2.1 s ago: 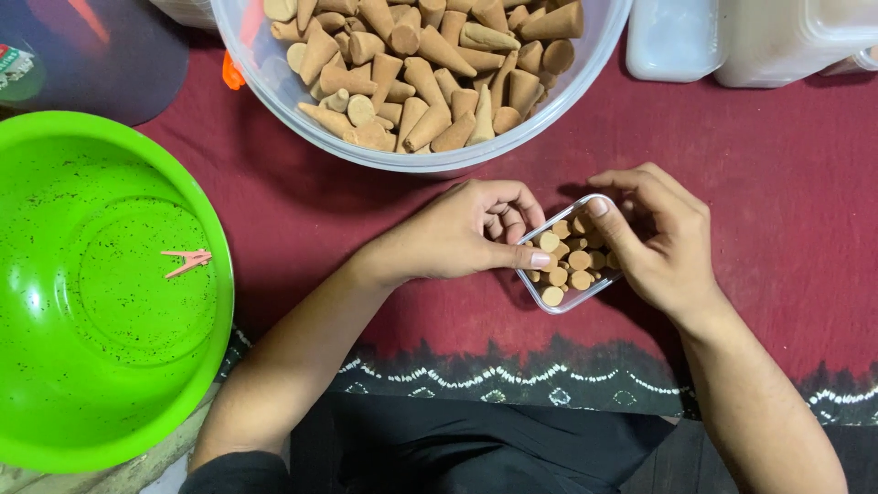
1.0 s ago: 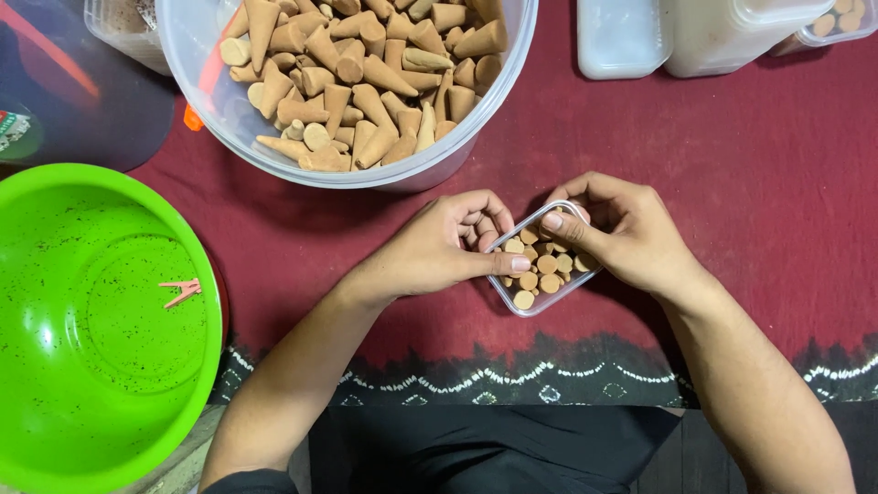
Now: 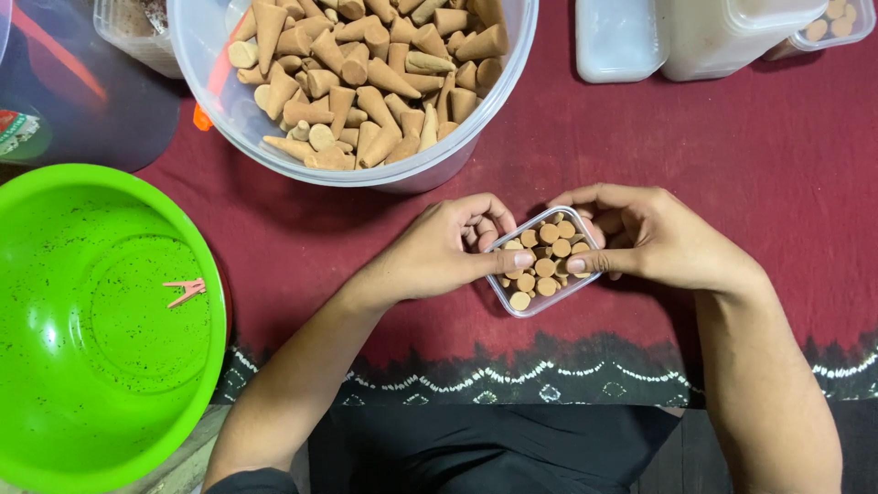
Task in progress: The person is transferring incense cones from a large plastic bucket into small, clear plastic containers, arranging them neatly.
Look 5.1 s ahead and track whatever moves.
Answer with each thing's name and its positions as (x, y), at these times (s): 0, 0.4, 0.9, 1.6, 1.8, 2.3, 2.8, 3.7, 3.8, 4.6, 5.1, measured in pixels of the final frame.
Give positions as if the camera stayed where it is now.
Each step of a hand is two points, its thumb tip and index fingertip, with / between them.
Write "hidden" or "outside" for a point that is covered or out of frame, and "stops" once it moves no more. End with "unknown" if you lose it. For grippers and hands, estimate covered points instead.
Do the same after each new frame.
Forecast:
small clear rectangular container of incense cones: (542, 261) (540, 263) (538, 263) (540, 251) (539, 231) stops
left hand: (531, 262)/(510, 245) (527, 301)/(518, 241) (510, 267)/(516, 236) (500, 224)/(507, 212) (498, 210)/(504, 195) (501, 212)/(496, 192) (505, 210)/(503, 198) (521, 256)/(514, 197) (521, 258)/(518, 195) (531, 261)/(522, 200) (515, 229)/(513, 198)
right hand: (573, 263)/(548, 208) (569, 273)/(544, 211) (542, 275)/(535, 215) (565, 212)/(556, 203) (572, 200)/(565, 191) (580, 201)/(572, 184) (571, 202)/(567, 186) (562, 220)/(565, 183) (566, 246)/(566, 184) (545, 246)/(556, 187) (561, 266)/(560, 187)

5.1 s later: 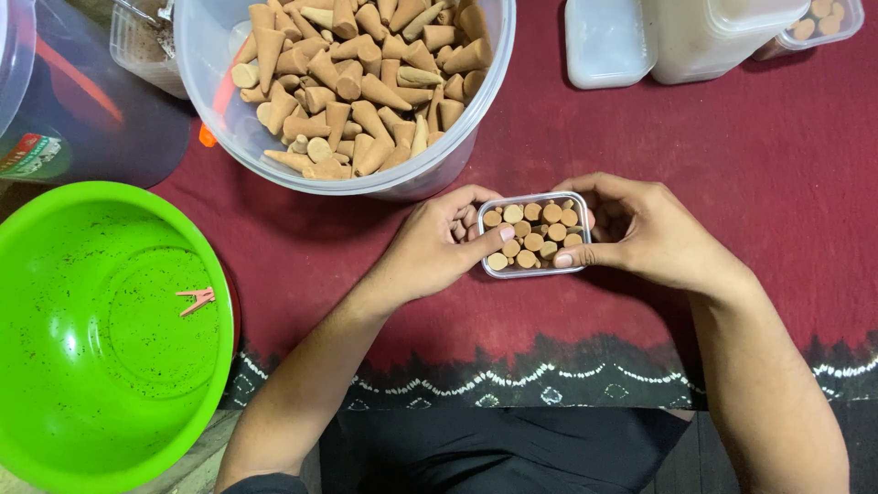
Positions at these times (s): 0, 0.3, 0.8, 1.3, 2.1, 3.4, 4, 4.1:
left hand: (507, 233)/(505, 203) (508, 230)/(507, 215) (512, 218)/(513, 206) (494, 207)/(506, 208) (424, 246)/(427, 225) (263, 169)/(160, 88) (271, 211)/(150, 109) (272, 213)/(147, 107)
right hand: (553, 268)/(551, 191) (556, 255)/(552, 199) (546, 219)/(546, 200) (562, 190)/(549, 203) (593, 167)/(583, 153) (594, 149)/(584, 137) (453, 102)/(439, 62) (464, 110)/(481, 87)

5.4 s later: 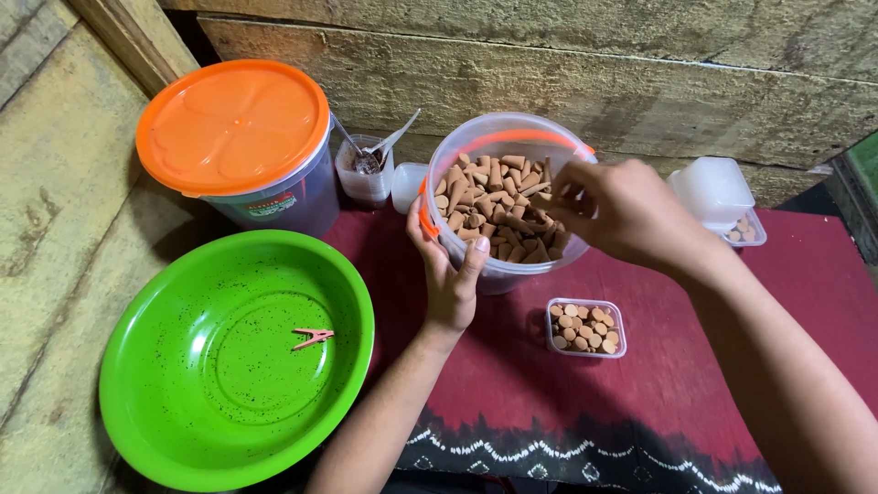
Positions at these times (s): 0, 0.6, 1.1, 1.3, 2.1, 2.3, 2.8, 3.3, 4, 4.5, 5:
brown incense cone: hidden hidden (640, 305) (631, 304) (598, 301) (588, 302) (579, 310) (580, 311) (582, 311) (584, 307) (589, 307)
pale tan incense cone: hidden (626, 252) (616, 297) (609, 305) (573, 282) (573, 280) (569, 283) (569, 279) (574, 280) (576, 283) (580, 287)
left hand: (484, 241)/(421, 193) (487, 245)/(409, 217) (587, 315)/(589, 293) (594, 311)/(604, 283) (570, 293)/(562, 278) (568, 290)/(565, 276) (564, 294)/(560, 280) (566, 287)/(561, 278) (573, 286)/(568, 284) (571, 289)/(566, 283) (573, 296)/(570, 284)
right hand: (557, 219)/(560, 193) (636, 265)/(646, 245) (625, 308)/(638, 299) (622, 309)/(625, 310) (605, 318)/(603, 307) (591, 318)/(591, 302) (599, 312)/(587, 301) (579, 324)/(590, 303) (582, 325)/(590, 302) (594, 307)/(590, 294) (594, 310)/(593, 301)

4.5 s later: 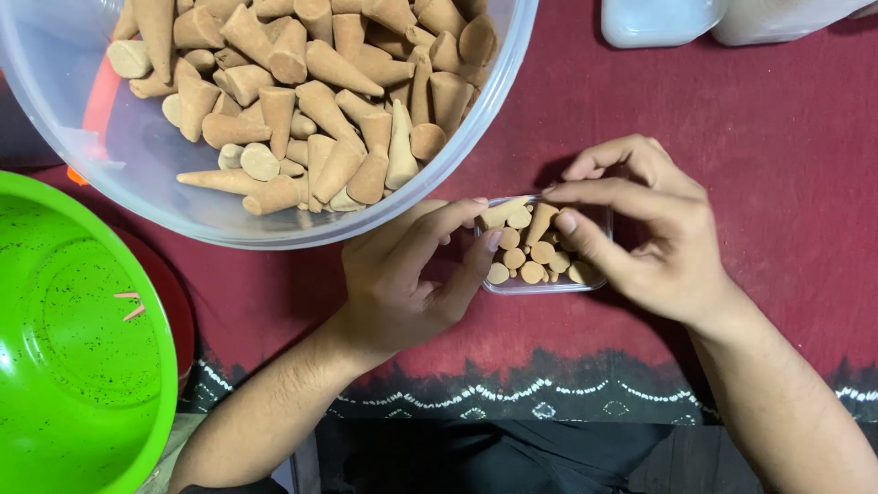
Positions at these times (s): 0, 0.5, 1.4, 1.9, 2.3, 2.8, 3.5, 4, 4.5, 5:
brown incense cone: (540, 224) (541, 235) (612, 151) stops
pale tan incense cone: (503, 211) (512, 218) (521, 237) (546, 234) (541, 234) (544, 232) (538, 235) (539, 244) (510, 257) (500, 260)
left hand: (491, 227)/(484, 212) (497, 240)/(491, 213) (520, 254)/(513, 223) (555, 244)/(545, 211) (530, 253)/(533, 240) (527, 249)/(534, 233) (493, 229)/(511, 208) (486, 227)/(511, 213) (482, 227)/(512, 210) (479, 229)/(509, 211)
right hand: (559, 219)/(556, 193) (554, 237)/(554, 216) (619, 159)/(637, 142) (556, 232)/(554, 212) (552, 226)/(556, 208) (564, 213)/(563, 199) (556, 232)/(549, 203) (560, 238)/(558, 216) (528, 270)/(532, 262) (508, 276)/(498, 267)

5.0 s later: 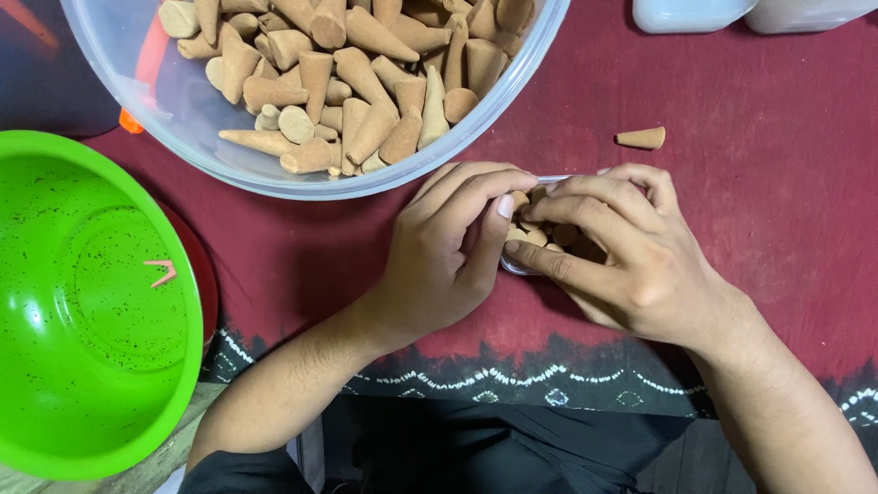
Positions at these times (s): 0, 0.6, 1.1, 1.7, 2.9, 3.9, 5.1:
clear rectangular plastic lid: (691, 12) (691, 12) (691, 12) (691, 12) outside (575, 250) (577, 217)
left hand: (503, 197)/(533, 183) (521, 219)/(531, 162) (524, 231)/(537, 167) (520, 243)/(535, 165) (490, 184)/(523, 152) (539, 312)/(568, 216) (541, 279)/(543, 187)
right hand: (526, 253)/(518, 243) (528, 269)/(519, 248) (603, 170)/(594, 160) (677, 113)/(679, 90) (744, 41)/(720, 35) (616, 243)/(627, 188) (575, 289)/(586, 224)

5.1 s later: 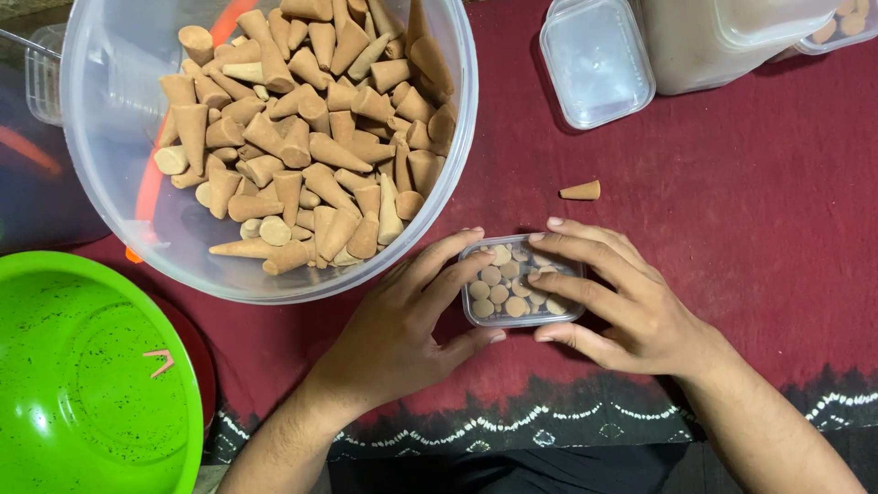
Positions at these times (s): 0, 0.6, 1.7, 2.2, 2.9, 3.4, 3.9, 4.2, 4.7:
small clear rectangular container of incense cones: (521, 283) (518, 282) (535, 279) (544, 296) (544, 326) (531, 354) (532, 347) (522, 335) outside
clear rectangular plastic lid: (521, 280) (493, 271) (580, 420) (607, 431) (629, 465) (622, 484) (633, 486) outside outside
left hand: (502, 336)/(492, 255) (505, 333)/(495, 248) (526, 338)/(502, 226) (547, 366)/(515, 233) (499, 317)/(503, 234) (519, 329)/(533, 316) (497, 319)/(522, 282) (451, 295)/(488, 242) (488, 290)/(483, 233)
right hand: (537, 338)/(536, 280) (536, 324)/(525, 272) (559, 330)/(595, 241) (548, 358)/(549, 246) (596, 311)/(567, 302) (549, 332)/(555, 339) (579, 341)/(551, 287) (570, 397)/(562, 361) outside

